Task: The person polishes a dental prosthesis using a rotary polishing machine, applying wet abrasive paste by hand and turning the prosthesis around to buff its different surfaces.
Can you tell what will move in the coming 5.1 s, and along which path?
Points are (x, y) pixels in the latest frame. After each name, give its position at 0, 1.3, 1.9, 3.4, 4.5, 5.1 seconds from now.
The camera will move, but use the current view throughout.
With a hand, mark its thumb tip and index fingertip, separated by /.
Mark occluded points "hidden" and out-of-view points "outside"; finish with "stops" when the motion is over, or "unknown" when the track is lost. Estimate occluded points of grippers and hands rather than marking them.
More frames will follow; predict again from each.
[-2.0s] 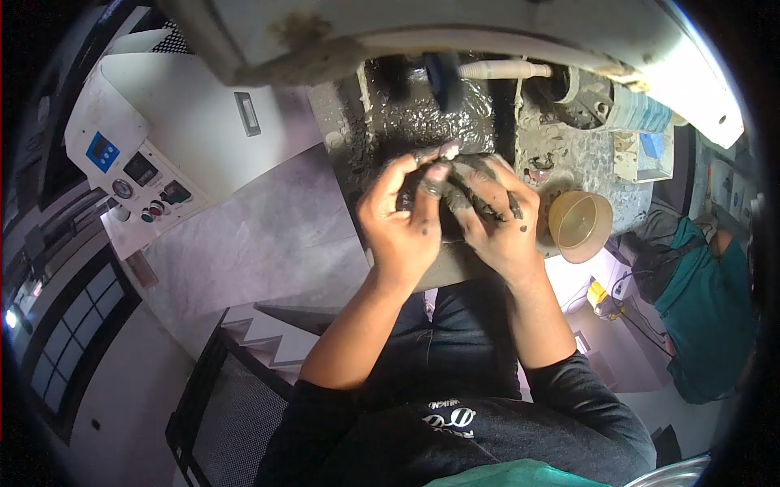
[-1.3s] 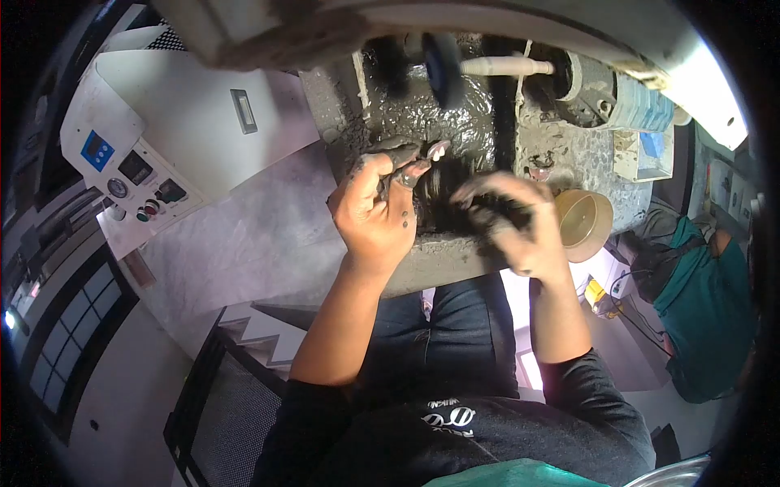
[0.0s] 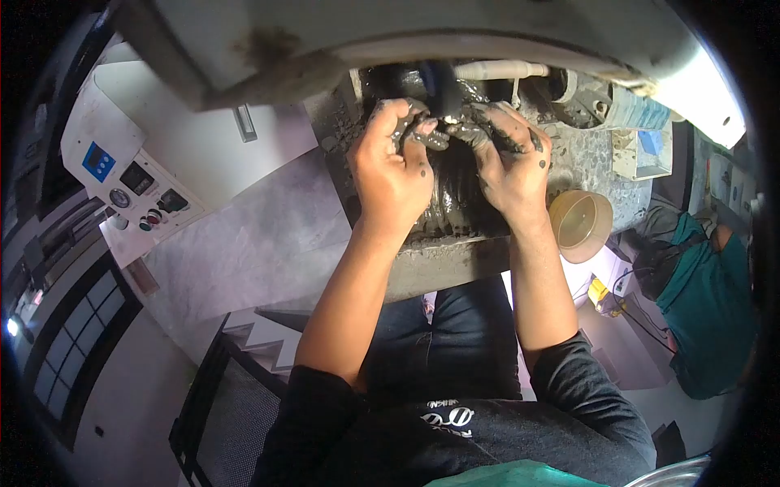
small pink dental prosthesis with white teeth: (445, 124) (453, 114) (453, 114) (448, 119) (434, 153) (435, 122)
left hand: (410, 132)/(413, 103) (441, 135)/(433, 121) (433, 137)/(429, 119) (411, 137)/(412, 116) (390, 162)/(397, 151) (399, 127)/(405, 117)
right hand: (478, 133)/(481, 110) (479, 120)/(476, 97) (485, 124)/(482, 101) (482, 132)/(482, 106) (501, 222)/(492, 169) (471, 140)/(467, 118)

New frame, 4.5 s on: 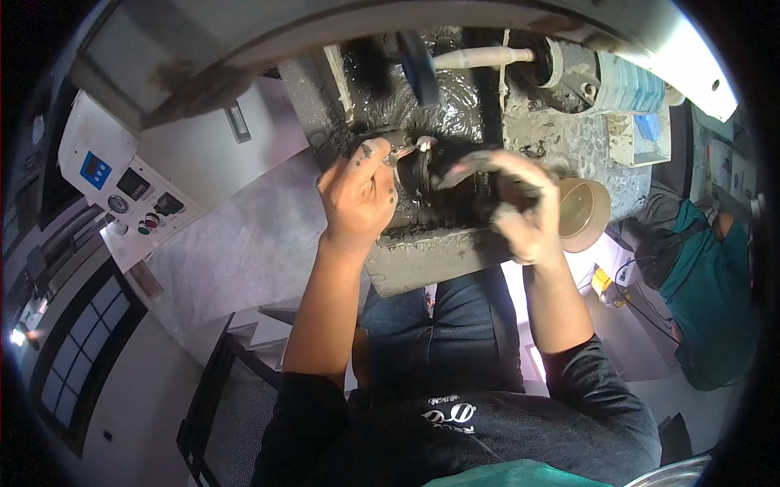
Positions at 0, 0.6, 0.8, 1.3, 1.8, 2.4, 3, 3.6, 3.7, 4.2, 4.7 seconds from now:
small pink dental prosthesis with white teeth: (419, 145) (420, 113) (427, 110) (427, 110) (431, 119) (427, 110) (416, 143) (424, 120) (421, 112) stops
left hand: (376, 156)/(382, 145) (385, 120)/(390, 110) (386, 120)/(391, 111) (388, 122)/(396, 110) (392, 133)/(396, 126) (385, 119)/(387, 113) (364, 152)/(368, 156) (380, 127)/(386, 123) (386, 122)/(391, 112) (397, 116)/(397, 112) (395, 124)/(400, 116)
right hand: (490, 211)/(476, 157) (458, 129)/(452, 107) (465, 128)/(456, 107) (466, 128)/(457, 103) (458, 159)/(455, 117) (463, 127)/(457, 101) (411, 208)/(399, 180) (459, 145)/(456, 108) (460, 134)/(454, 105) (464, 123)/(457, 99) (461, 124)/(454, 101)

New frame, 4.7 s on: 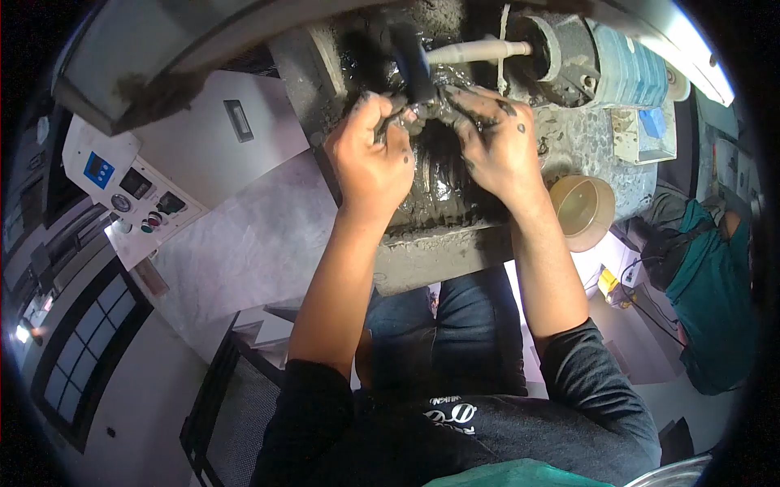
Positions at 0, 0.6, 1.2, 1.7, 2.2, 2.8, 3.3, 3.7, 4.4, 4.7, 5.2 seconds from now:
small pink dental prosthesis with white teeth: (423, 108) (427, 107) (427, 105) (432, 104) (431, 105) (420, 136) (428, 101) (430, 100) (433, 104) (436, 110) (434, 98)
left hand: (392, 122)/(396, 113) (387, 122)/(391, 113) (385, 123)/(390, 118) (385, 120)/(389, 116) (387, 122)/(389, 117) (377, 140)/(384, 142) (402, 114)/(401, 114) (398, 115)/(399, 115) (398, 126)/(400, 125) (405, 121)/(400, 128) (401, 117)/(400, 117)
right hand: (459, 120)/(451, 97) (461, 122)/(450, 100) (463, 119)/(451, 97) (463, 122)/(458, 100) (461, 122)/(452, 100) (459, 151)/(448, 128) (467, 116)/(457, 95) (469, 111)/(455, 85) (470, 119)/(455, 96) stops

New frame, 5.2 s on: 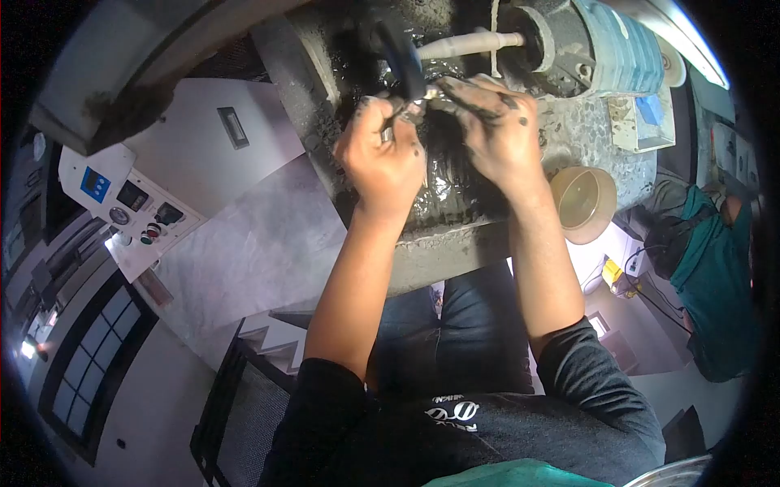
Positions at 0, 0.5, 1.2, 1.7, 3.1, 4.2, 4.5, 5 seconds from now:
small pink dental prosthesis with white teeth: (427, 95) (421, 117) (421, 96) (423, 101) (423, 101) (519, 302) (605, 439) outside
left hand: (395, 116)/(394, 115) (381, 127)/(384, 128) (391, 114)/(391, 111) (401, 122)/(394, 124) (402, 117)/(396, 117) (459, 306)/(465, 323) (506, 450)/(522, 485) outside
right hand: (464, 113)/(450, 90) (462, 121)/(445, 103) (459, 110)/(445, 89) (460, 103)/(440, 80) (459, 121)/(447, 94) (415, 242)/(406, 182) (406, 234)/(404, 179) (409, 234)/(417, 201)

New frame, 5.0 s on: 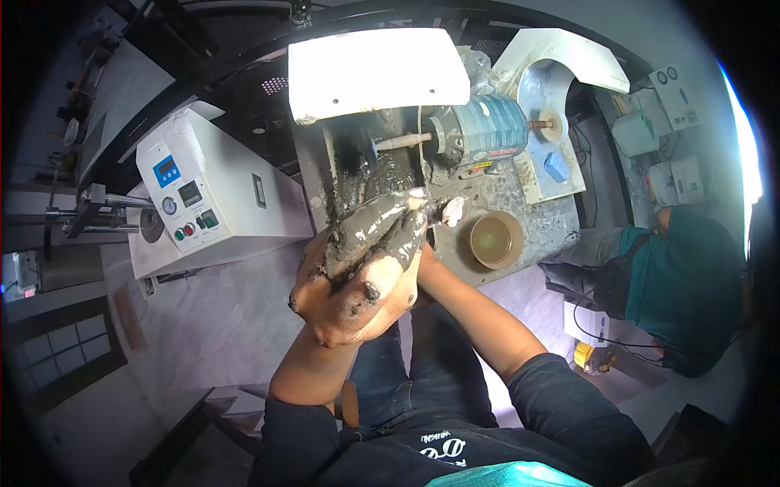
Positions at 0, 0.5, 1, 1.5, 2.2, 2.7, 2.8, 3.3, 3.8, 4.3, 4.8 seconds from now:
small pink dental prosthesis with white teeth: (450, 211) (372, 192) (378, 175) (372, 176) (370, 178) (376, 174) (375, 174) (376, 175) (380, 184) (380, 189) (380, 193)
left hand: (408, 241)/(407, 225) (350, 206)/(352, 188) (358, 190)/(362, 172) (355, 183)/(358, 168) (355, 193)/(361, 183) (355, 183)/(359, 175) (356, 180)/(360, 173) (355, 184)/(358, 175) (364, 194)/(364, 189) (363, 199)/(360, 183) (366, 200)/(362, 189)
right hand: (368, 262)/(376, 246) (390, 224)/(392, 225) (405, 189)/(394, 169) (401, 185)/(393, 170) (390, 203)/(381, 176) (399, 187)/(391, 173) (401, 182)/(390, 169) (398, 186)/(392, 175) (398, 188)/(392, 177) (396, 200)/(393, 187) (406, 203)/(396, 184)

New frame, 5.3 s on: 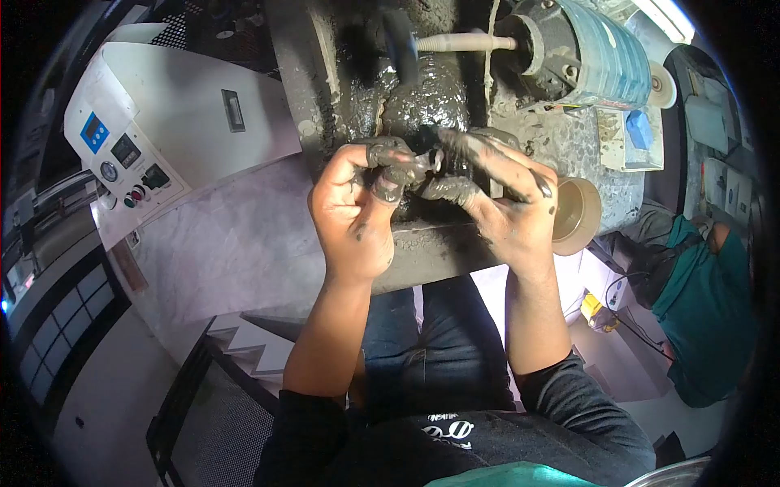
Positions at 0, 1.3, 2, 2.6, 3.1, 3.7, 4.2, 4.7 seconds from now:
small pink dental prosthesis with white teeth: (430, 161) (406, 92) stops
left hand: (400, 171)/(393, 158) (386, 95)/(387, 89) (392, 102)/(388, 92) (388, 97)/(387, 88) (389, 95)/(385, 88) stops
right hand: (469, 195)/(476, 163) (446, 116)/(448, 90) (446, 110)/(448, 88) (442, 116)/(441, 92) (440, 112)/(437, 90) (452, 114)/(447, 88) (451, 109)/(449, 82) (448, 104)/(446, 82)

